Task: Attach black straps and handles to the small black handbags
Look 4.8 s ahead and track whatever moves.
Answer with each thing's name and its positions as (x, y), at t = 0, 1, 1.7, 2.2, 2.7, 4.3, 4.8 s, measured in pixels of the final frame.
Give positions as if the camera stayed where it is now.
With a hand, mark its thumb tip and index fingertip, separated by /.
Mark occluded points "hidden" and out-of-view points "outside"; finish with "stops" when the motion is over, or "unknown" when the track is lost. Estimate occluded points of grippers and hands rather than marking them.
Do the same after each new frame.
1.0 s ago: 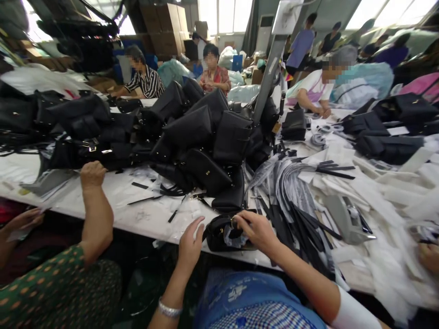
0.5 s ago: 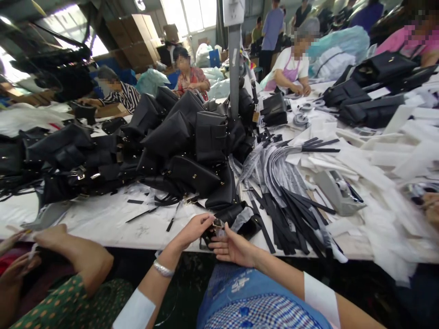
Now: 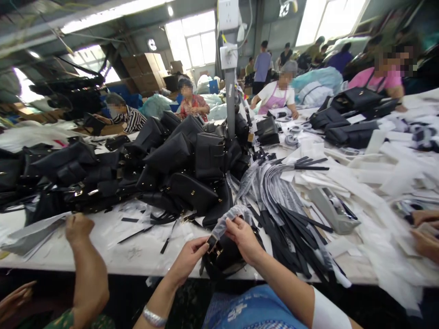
small black handbag: (228, 256) (231, 257) (239, 246) (239, 243) (239, 242) (206, 219) (192, 259)
plastic-wrapped black handle strap: (226, 220) (236, 223) (234, 216) (231, 218) (227, 223) hidden (201, 240)
left hand: (211, 244)/(218, 238) (224, 242)/(224, 246) (218, 233)/(223, 229) (218, 244)/(221, 237) (217, 249)/(219, 230) unknown
right hand: (227, 220)/(222, 221) (233, 225)/(223, 231) (209, 255)/(207, 261) (210, 263)/(209, 258) (212, 263)/(210, 263) (233, 254)/(215, 242) unknown

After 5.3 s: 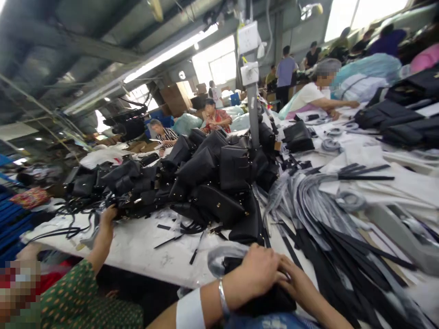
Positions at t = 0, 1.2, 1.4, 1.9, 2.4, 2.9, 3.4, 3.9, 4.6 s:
small black handbag: (261, 291) (262, 266) (263, 268) (262, 270) (262, 270) (262, 273) (261, 274) (262, 278) hidden
plastic-wrapped black handle strap: (223, 258) (210, 272) (214, 274) (218, 282) (217, 283) (217, 287) (215, 291) (213, 301) hidden
right hand: (274, 274)/(269, 260) (287, 293)/(283, 289) (289, 299)/(285, 294) (289, 300)/(284, 298) (282, 289)/(280, 293) (280, 289)/(281, 299) (278, 288)/(278, 297) (279, 238)/(279, 241) (293, 240)/(293, 242)

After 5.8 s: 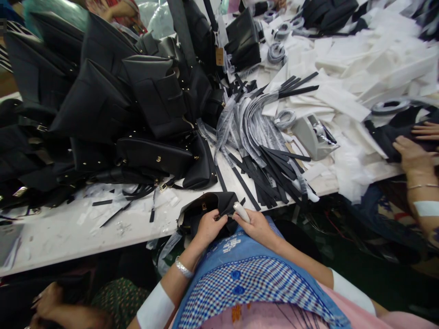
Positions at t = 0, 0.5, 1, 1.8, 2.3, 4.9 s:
small black handbag: (208, 213) (208, 215) (207, 216) (208, 211) (207, 211) (200, 228)
plastic-wrapped black handle strap: (167, 253) (169, 259) (169, 260) (167, 247) (163, 244) (198, 219)
small white tool: (241, 212) (238, 214) (237, 212) (229, 195) (225, 188) hidden
left hand: (226, 216)/(222, 223) (226, 219)/(223, 228) (225, 219)/(223, 228) (221, 204)/(223, 215) (215, 227)/(214, 212) unknown
right hand: (235, 216)/(236, 221) (234, 218)/(234, 223) (231, 219)/(229, 223) (232, 200)/(228, 194) (231, 193)/(226, 185) (232, 210)/(224, 204)

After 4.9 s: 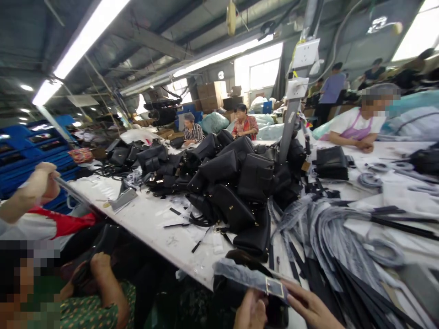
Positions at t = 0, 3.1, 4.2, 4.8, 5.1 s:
small black handbag: (244, 288) (306, 245) stops
plastic-wrapped black handle strap: (246, 276) (309, 224) (353, 222) stops
white and tan paper strip: hidden (406, 286) (343, 268) outside (333, 257)
right hand: (285, 294)/(275, 284) (401, 264)/(392, 263) (356, 285)/(352, 292) outside (350, 266)/(339, 265)

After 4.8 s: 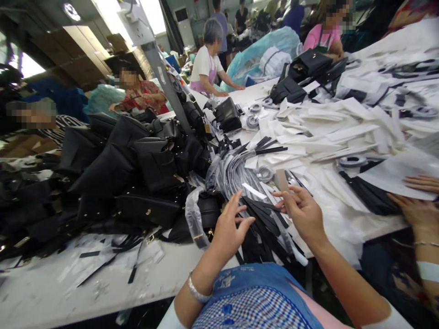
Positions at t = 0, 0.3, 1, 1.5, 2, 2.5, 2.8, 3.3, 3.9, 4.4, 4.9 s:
plastic-wrapped black handle strap: (193, 216) (193, 216) (191, 215) (193, 208) (188, 205) (183, 213) (179, 215) (178, 218) (180, 215) (182, 216) (181, 220)
white and tan paper strip: (282, 181) (226, 217) (192, 232) (249, 175) (251, 169) (215, 237) (201, 250) (197, 255) (214, 217) (204, 223) (190, 225)
left hand: (249, 220)/(243, 196) (176, 231)/(181, 224) (197, 232)/(190, 223) (196, 232)/(197, 230) (195, 229)/(194, 227) (195, 229)/(199, 222) (194, 230)/(193, 227) (193, 229)/(192, 228) (189, 229)/(190, 222) (194, 231)/(193, 225) (195, 231)/(185, 221)
right hand: (283, 194)/(283, 187) (234, 219)/(232, 219) (202, 234)/(200, 230) (254, 177)/(254, 177) (254, 171)/(255, 175) (223, 231)/(225, 234) (208, 240)/(211, 242) (205, 244)/(207, 247) (224, 216)/(223, 217) (202, 224)/(200, 229) (197, 227)/(197, 227)

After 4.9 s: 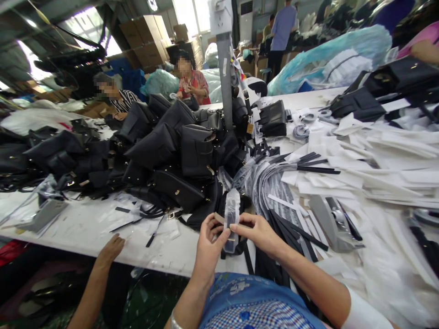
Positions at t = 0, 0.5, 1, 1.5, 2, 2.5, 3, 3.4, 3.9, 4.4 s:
white and tan paper strip: (222, 220) (225, 226) (225, 231) (225, 229) (226, 228) (229, 230) (229, 232) (227, 232) (223, 229) (228, 228)
left hand: (227, 229)/(216, 214) (225, 229)/(223, 221) (226, 231)/(224, 223) (225, 231)/(224, 223) (222, 233)/(225, 225) (223, 232)/(226, 227) (222, 231)/(227, 230) (221, 234)/(225, 229) (218, 239)/(220, 224) (223, 234)/(224, 223)
right hand: (232, 227)/(229, 225) (244, 219)/(233, 226) (231, 230)/(227, 223) (230, 229)/(228, 225) (231, 227)/(230, 227) (234, 230)/(230, 233) (233, 230)/(227, 229) (232, 231)/(228, 230) (226, 231)/(229, 232) (231, 230)/(229, 226)

